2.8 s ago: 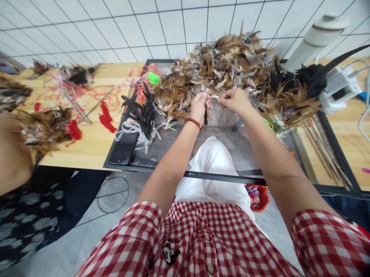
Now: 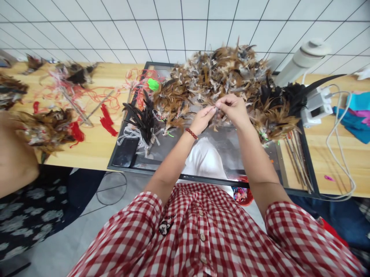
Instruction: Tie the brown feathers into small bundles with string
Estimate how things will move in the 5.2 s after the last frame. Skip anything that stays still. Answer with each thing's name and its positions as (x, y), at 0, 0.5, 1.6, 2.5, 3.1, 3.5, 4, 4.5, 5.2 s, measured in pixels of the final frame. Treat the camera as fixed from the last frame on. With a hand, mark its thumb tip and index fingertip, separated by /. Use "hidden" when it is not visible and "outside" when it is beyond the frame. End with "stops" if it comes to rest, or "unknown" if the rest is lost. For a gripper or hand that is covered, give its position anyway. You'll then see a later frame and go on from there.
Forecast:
small bundle of brown feathers: (210, 119) (203, 120) (202, 118) (205, 119) (207, 121) (207, 121) (204, 118) stops
left hand: (220, 108)/(218, 114) (205, 101)/(204, 109) (205, 107)/(205, 107) (207, 108)/(208, 111) (214, 109)/(212, 116) (215, 108)/(212, 115) (208, 105)/(208, 110) stops
right hand: (212, 103)/(215, 107) (217, 123)/(216, 122) (203, 115)/(203, 118) (208, 105)/(208, 109) (210, 108)/(208, 109) (209, 105)/(210, 110) (217, 110)/(216, 108) (211, 115)/(209, 109) (219, 104)/(218, 102)

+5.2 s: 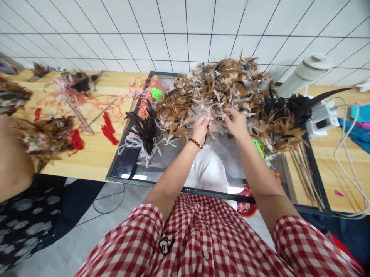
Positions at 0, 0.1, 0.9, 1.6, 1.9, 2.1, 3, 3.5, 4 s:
left hand: (211, 115)/(212, 120) (212, 115)/(212, 120) (210, 116)/(211, 120) (216, 116)/(215, 122) (217, 117)/(215, 124) (219, 117)/(215, 125) (204, 109)/(204, 118) (210, 112)/(209, 119) (208, 111)/(207, 118)
right hand: (223, 114)/(222, 112) (224, 115)/(223, 111) (231, 116)/(224, 113) (219, 121)/(213, 121) (218, 120)/(213, 111) (217, 120)/(214, 109) (213, 126)/(211, 121) (212, 123)/(207, 124) (214, 115)/(214, 111)

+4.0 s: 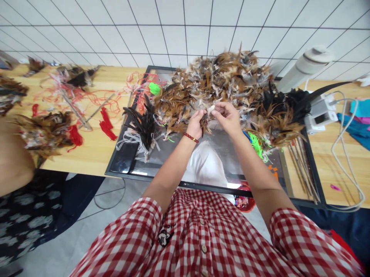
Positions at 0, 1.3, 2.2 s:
left hand: (206, 106)/(205, 113) (215, 113)/(213, 118) (217, 112)/(215, 119)
right hand: (211, 110)/(212, 106) (212, 114)/(213, 107) (225, 100)/(224, 108)

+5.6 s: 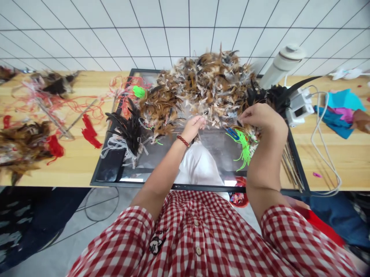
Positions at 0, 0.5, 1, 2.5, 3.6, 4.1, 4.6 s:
green string: hidden hidden (205, 121) (202, 115) (193, 111) (192, 111) (196, 113)
left hand: (208, 115)/(205, 124) (205, 112)/(203, 122) (204, 113)/(200, 122) (202, 116)/(201, 121) (200, 109)/(201, 117) (198, 109)/(197, 118) (203, 112)/(202, 116)
right hand: (243, 119)/(240, 121) (228, 135)/(226, 134) (204, 109)/(209, 111) (203, 119)/(205, 114) (202, 113)/(200, 109) (199, 119)/(198, 115) (201, 117)/(206, 118)

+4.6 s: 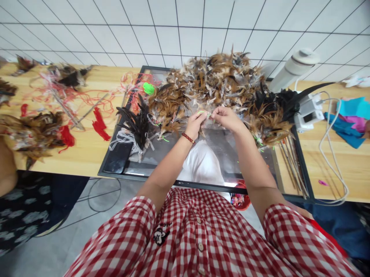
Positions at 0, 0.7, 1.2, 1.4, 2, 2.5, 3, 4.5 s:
small bundle of brown feathers: (202, 126) (205, 128) (206, 128) (205, 128) (204, 128) (200, 117) (198, 111) (203, 109)
green string: (203, 112) (211, 115) (210, 115) (209, 114) (205, 114) (208, 114) (204, 113) (206, 116)
left hand: (210, 112)/(208, 116) (215, 116)/(210, 124) (216, 117)/(211, 128) (211, 117)/(211, 126) (210, 115)/(207, 120) (207, 113)/(205, 114) (205, 111)/(205, 111) (199, 107)/(199, 113)
right hand: (208, 116)/(213, 118) (210, 114)/(210, 112) (210, 114)/(209, 111) (210, 117)/(209, 115) (207, 124)/(212, 117) (211, 117)/(212, 120) (206, 116)/(206, 114) (215, 120)/(214, 120)

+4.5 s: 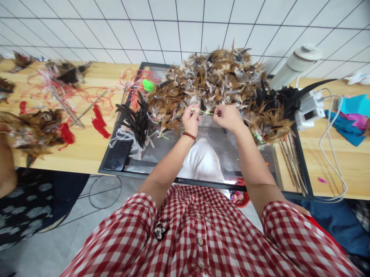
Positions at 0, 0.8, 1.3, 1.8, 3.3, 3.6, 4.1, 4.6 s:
small bundle of brown feathers: (203, 106) (212, 114) (220, 110) (223, 107) (271, 112) (267, 105) (183, 105) (161, 113)
green string: (206, 113) (212, 115) (212, 114) (213, 114) (263, 131) (257, 126) (180, 131) (155, 131)
left hand: (199, 105)/(199, 110) (207, 112)/(206, 116) (212, 110)/(209, 115) (216, 115)/(209, 115) (212, 112)/(209, 113) (212, 113)/(210, 114) unknown
right hand: (215, 117)/(214, 117) (208, 104)/(210, 115) (211, 101)/(216, 107) (211, 104)/(219, 109) (265, 120)/(274, 120) (261, 116)/(270, 119) (175, 115)/(183, 110) (206, 102)/(205, 101)

